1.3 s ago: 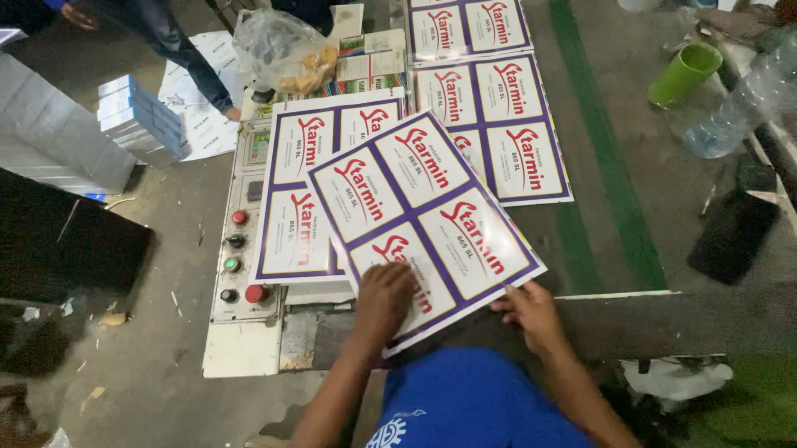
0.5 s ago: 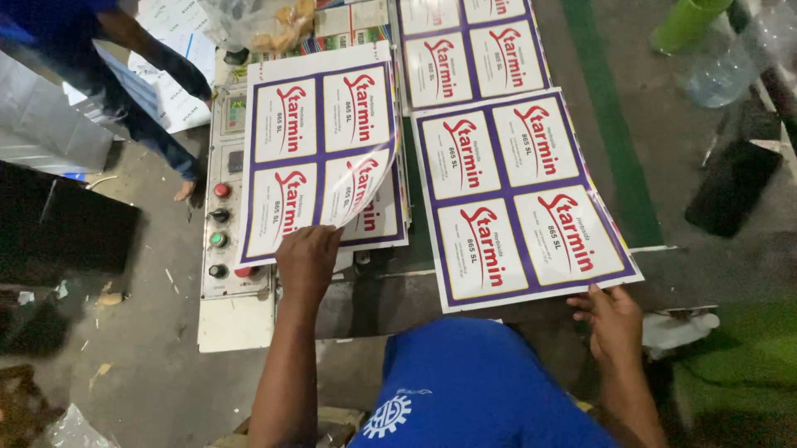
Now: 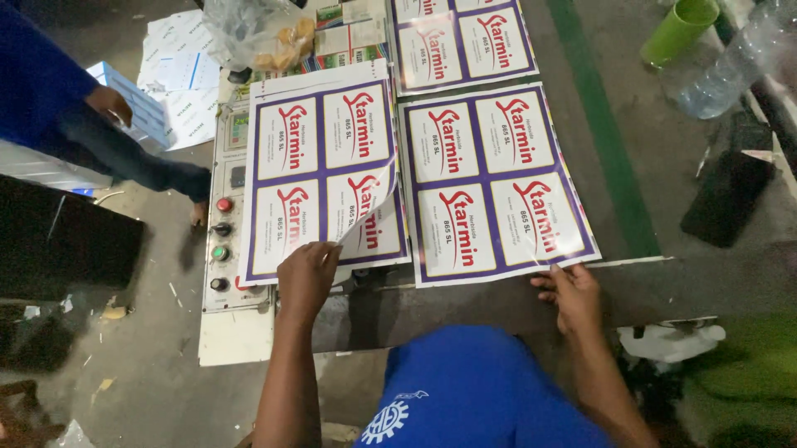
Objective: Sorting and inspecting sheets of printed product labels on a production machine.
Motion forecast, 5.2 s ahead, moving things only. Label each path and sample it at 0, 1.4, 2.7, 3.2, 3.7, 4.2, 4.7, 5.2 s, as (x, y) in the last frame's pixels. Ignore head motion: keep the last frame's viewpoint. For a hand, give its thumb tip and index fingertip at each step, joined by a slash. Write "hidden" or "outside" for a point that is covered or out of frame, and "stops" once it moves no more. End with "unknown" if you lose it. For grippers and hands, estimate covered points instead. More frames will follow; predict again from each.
Starmin label sheet: (491, 178) (442, 32) (442, 32) (442, 32) hidden hidden hidden hidden
Starmin label sheet: (321, 174) (470, 184) (461, 55) stops
Starmin label sheet: hidden (318, 168) (322, 170) (395, 200) (490, 196) (505, 201) (485, 165) (471, 112)
Starmin label sheet: hidden hidden hidden (303, 162) (303, 162) (322, 154) (325, 174) (380, 200)
left hand: (337, 248)/(333, 248) (370, 267)/(356, 239) (345, 250)/(343, 244) (464, 289)/(454, 269) (363, 270)/(351, 245) (352, 241)/(348, 237) (357, 254)/(354, 248) (460, 281)/(458, 271)
right hand: (554, 266)/(550, 256) (558, 267)/(555, 260) (555, 256)/(554, 245) (474, 272)/(471, 271) (570, 280)/(565, 272) (581, 294)/(577, 287) (555, 253)/(551, 247) (477, 283)/(470, 275)

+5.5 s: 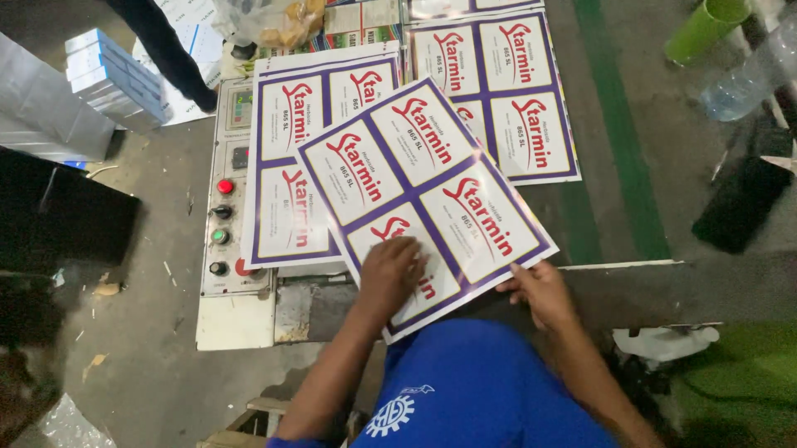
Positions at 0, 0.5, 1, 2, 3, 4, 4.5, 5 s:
Starmin label sheet: (416, 199) (508, 195) (516, 198) (471, 32) (471, 32) (471, 32) (471, 32) hidden
Starmin label sheet: (293, 149) (293, 149) (328, 145) (387, 198) (516, 195) (471, 31) stops
Starmin label sheet: hidden hidden hidden (283, 143) (327, 146) (342, 173) (399, 198) (496, 187)
left hand: (426, 261)/(418, 248) (366, 255)/(359, 238) (359, 236)/(356, 232) (462, 285)/(457, 278) (353, 243)/(348, 237) (392, 255)/(388, 250) (460, 290)/(453, 275) (366, 249)/(353, 224)
right hand: (511, 268)/(506, 267) (588, 286)/(584, 281) (588, 298)/(584, 292) (478, 288)/(471, 268) (598, 301)/(593, 292) (545, 266)/(542, 255) (493, 284)/(484, 279) (578, 292)/(572, 284)

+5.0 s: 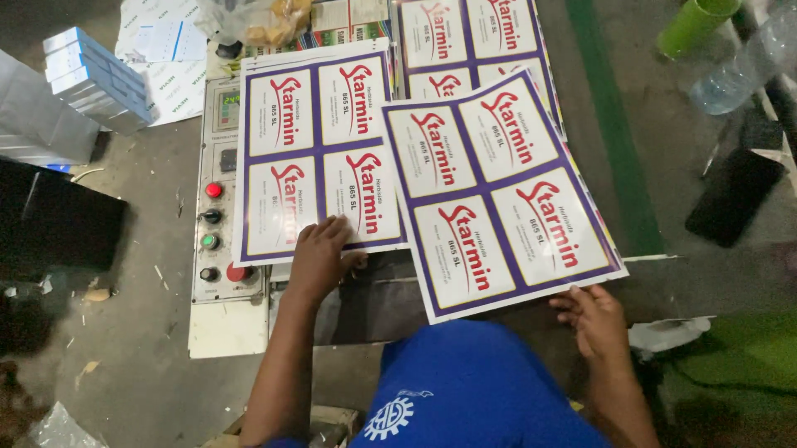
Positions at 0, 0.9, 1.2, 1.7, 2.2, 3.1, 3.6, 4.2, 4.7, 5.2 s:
Starmin label sheet: (493, 190) (495, 176) (480, 132) (480, 132) (480, 132) (480, 132) (480, 132) (480, 132) hidden hidden
Starmin label sheet: (319, 152) (330, 165) (333, 173) (400, 202) (492, 194) (504, 187) outside stops
Starmin label sheet: hidden hidden (296, 155) (296, 155) (296, 155) (333, 163) (350, 190) (422, 201) (510, 199) (515, 199)
Starmin label sheet: hidden hidden hidden hidden hidden hidden (280, 125) (280, 125) (280, 125) (340, 145)
left hand: (362, 254)/(349, 228) (354, 238)/(353, 235) (376, 256)/(373, 251) (469, 292)/(467, 273) (364, 253)/(345, 223) (354, 236)/(352, 236) (402, 263)/(401, 257) (410, 253)/(408, 242) (355, 244)/(349, 237) (344, 227)/(342, 228)
right hand: (573, 289)/(568, 281) (557, 273)/(551, 268) (548, 270)/(540, 261) (482, 278)/(472, 277) (567, 283)/(561, 277) (560, 276)/(555, 269) (526, 269)/(522, 256) (515, 272)/(509, 268) (586, 293)/(580, 284) (580, 297)/(575, 289)

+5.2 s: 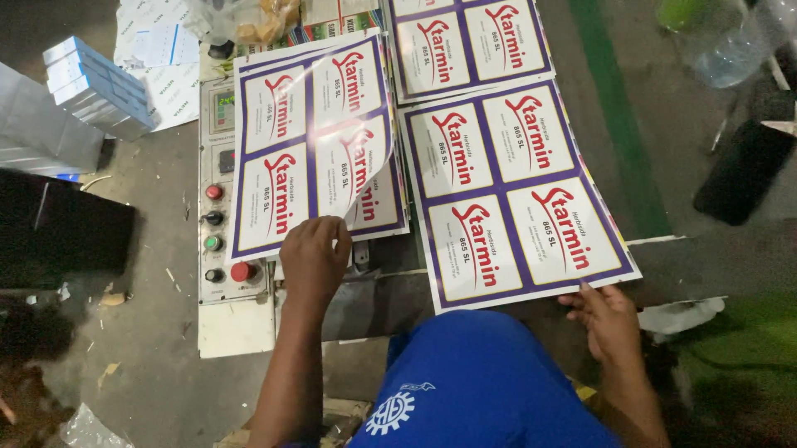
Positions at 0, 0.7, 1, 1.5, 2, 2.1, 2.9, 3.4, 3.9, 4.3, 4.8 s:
Starmin label sheet: (508, 189) (468, 32) (468, 32) (468, 32) (468, 32) (468, 32) (468, 32) (468, 32) (468, 32) hidden hidden
Starmin label sheet: (311, 142) (351, 173) (393, 194) (471, 187) (518, 193) (512, 191) (485, 142) outside stops
Starmin label sheet: hidden (256, 123) (256, 123) (256, 123) (299, 142) (295, 144) (305, 153) (326, 198) (381, 206) (479, 204) (463, 192)
Starmin label sheet: hidden hidden hidden hidden hidden hidden hidden (224, 156) (224, 156) (224, 156) (264, 150)
left hand: (340, 225)/(338, 227) (410, 256)/(406, 250) (474, 280)/(469, 270) (367, 225)/(354, 206) (347, 223)/(344, 224) (338, 219)/(336, 220) (350, 233)/(346, 230) (437, 266)/(435, 253) (376, 238)/(374, 229) (360, 237)/(348, 219) (337, 227)/(335, 226)
right hand: (584, 286)/(579, 278) (533, 259)/(526, 248) (479, 268)/(470, 257) (557, 267)/(550, 264) (594, 282)/(586, 277) (588, 282)/(582, 277) (541, 222)/(536, 219) (461, 267)/(451, 254) (525, 262)/(519, 256) (592, 284)/(589, 278) (564, 271)/(559, 264)

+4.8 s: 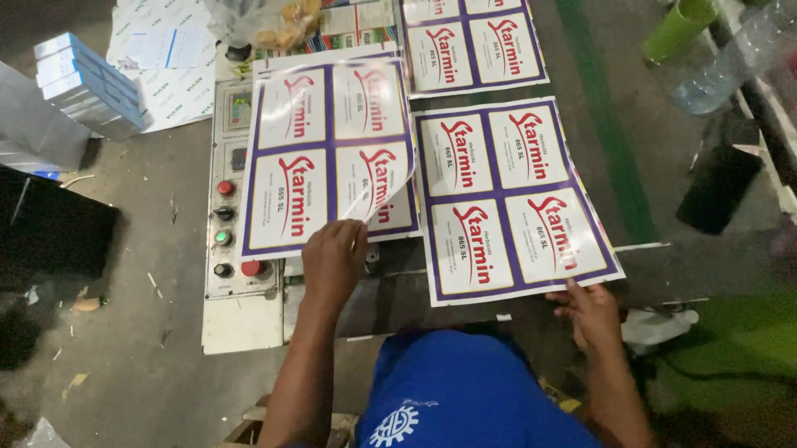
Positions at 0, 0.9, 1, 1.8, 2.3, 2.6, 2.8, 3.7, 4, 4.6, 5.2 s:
Starmin label sheet: (506, 195) outside outside outside outside outside outside outside hidden hidden hidden
Starmin label sheet: (331, 147) (455, 173) (454, 177) (507, 187) (500, 180) (487, 150) (465, 49) stops
Starmin label sheet: hidden (315, 136) (315, 136) (320, 144) (311, 134) (323, 150) (318, 155) (473, 180) (508, 185) (500, 165) (458, 82)
Starmin label sheet: hidden hidden hidden hidden hidden hidden (258, 76) (258, 76) (326, 143) (331, 150) (352, 171)
left hand: (363, 229)/(360, 228) (497, 272)/(493, 255) (502, 272)/(497, 256) (362, 238)/(358, 225) (349, 220)/(345, 219) (361, 227)/(357, 226) (378, 238)/(375, 235) (369, 250)/(363, 219) (358, 228)/(356, 224) (361, 229)/(359, 226) (421, 258)/(419, 252)
right hand: (570, 281)/(565, 274) (492, 271)/(481, 263) (496, 264)/(485, 262) (590, 275)/(584, 269) (572, 276)/(568, 269) (553, 242)/(549, 236) (541, 247)/(541, 237) (573, 262)/(572, 257) (593, 282)/(591, 276) (568, 274)/(564, 269) (521, 258)/(516, 246)

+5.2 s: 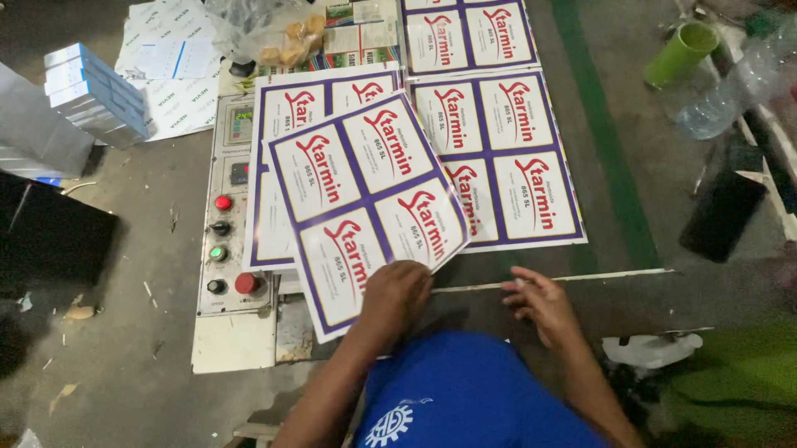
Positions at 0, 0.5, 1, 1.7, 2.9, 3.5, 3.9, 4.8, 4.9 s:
Starmin label sheet: (369, 204) (424, 212) (519, 212) (511, 203) (491, 89) stops
Starmin label sheet: (284, 119) (284, 119) (284, 119) (353, 163) (441, 204) (520, 217) (517, 215) (485, 136) (485, 136)
Starmin label sheet: hidden hidden hidden hidden (306, 167) (329, 165) (327, 152) (376, 213) (390, 213)
left hand: (428, 282)/(426, 276) (408, 265)/(401, 253) (364, 262)/(358, 252) (367, 249)/(364, 248) (398, 265)/(394, 253) (357, 249)/(356, 248) (360, 240)/(358, 240) (458, 293)/(450, 287) (472, 303)/(465, 290)
right hand: (527, 281)/(521, 268) (515, 283)/(508, 279) (584, 304)/(579, 297) (573, 300)/(567, 294) (523, 288)/(517, 284) (591, 307)/(586, 301) (588, 309)/(584, 303) (488, 292)/(478, 279) (482, 292)/(473, 288)

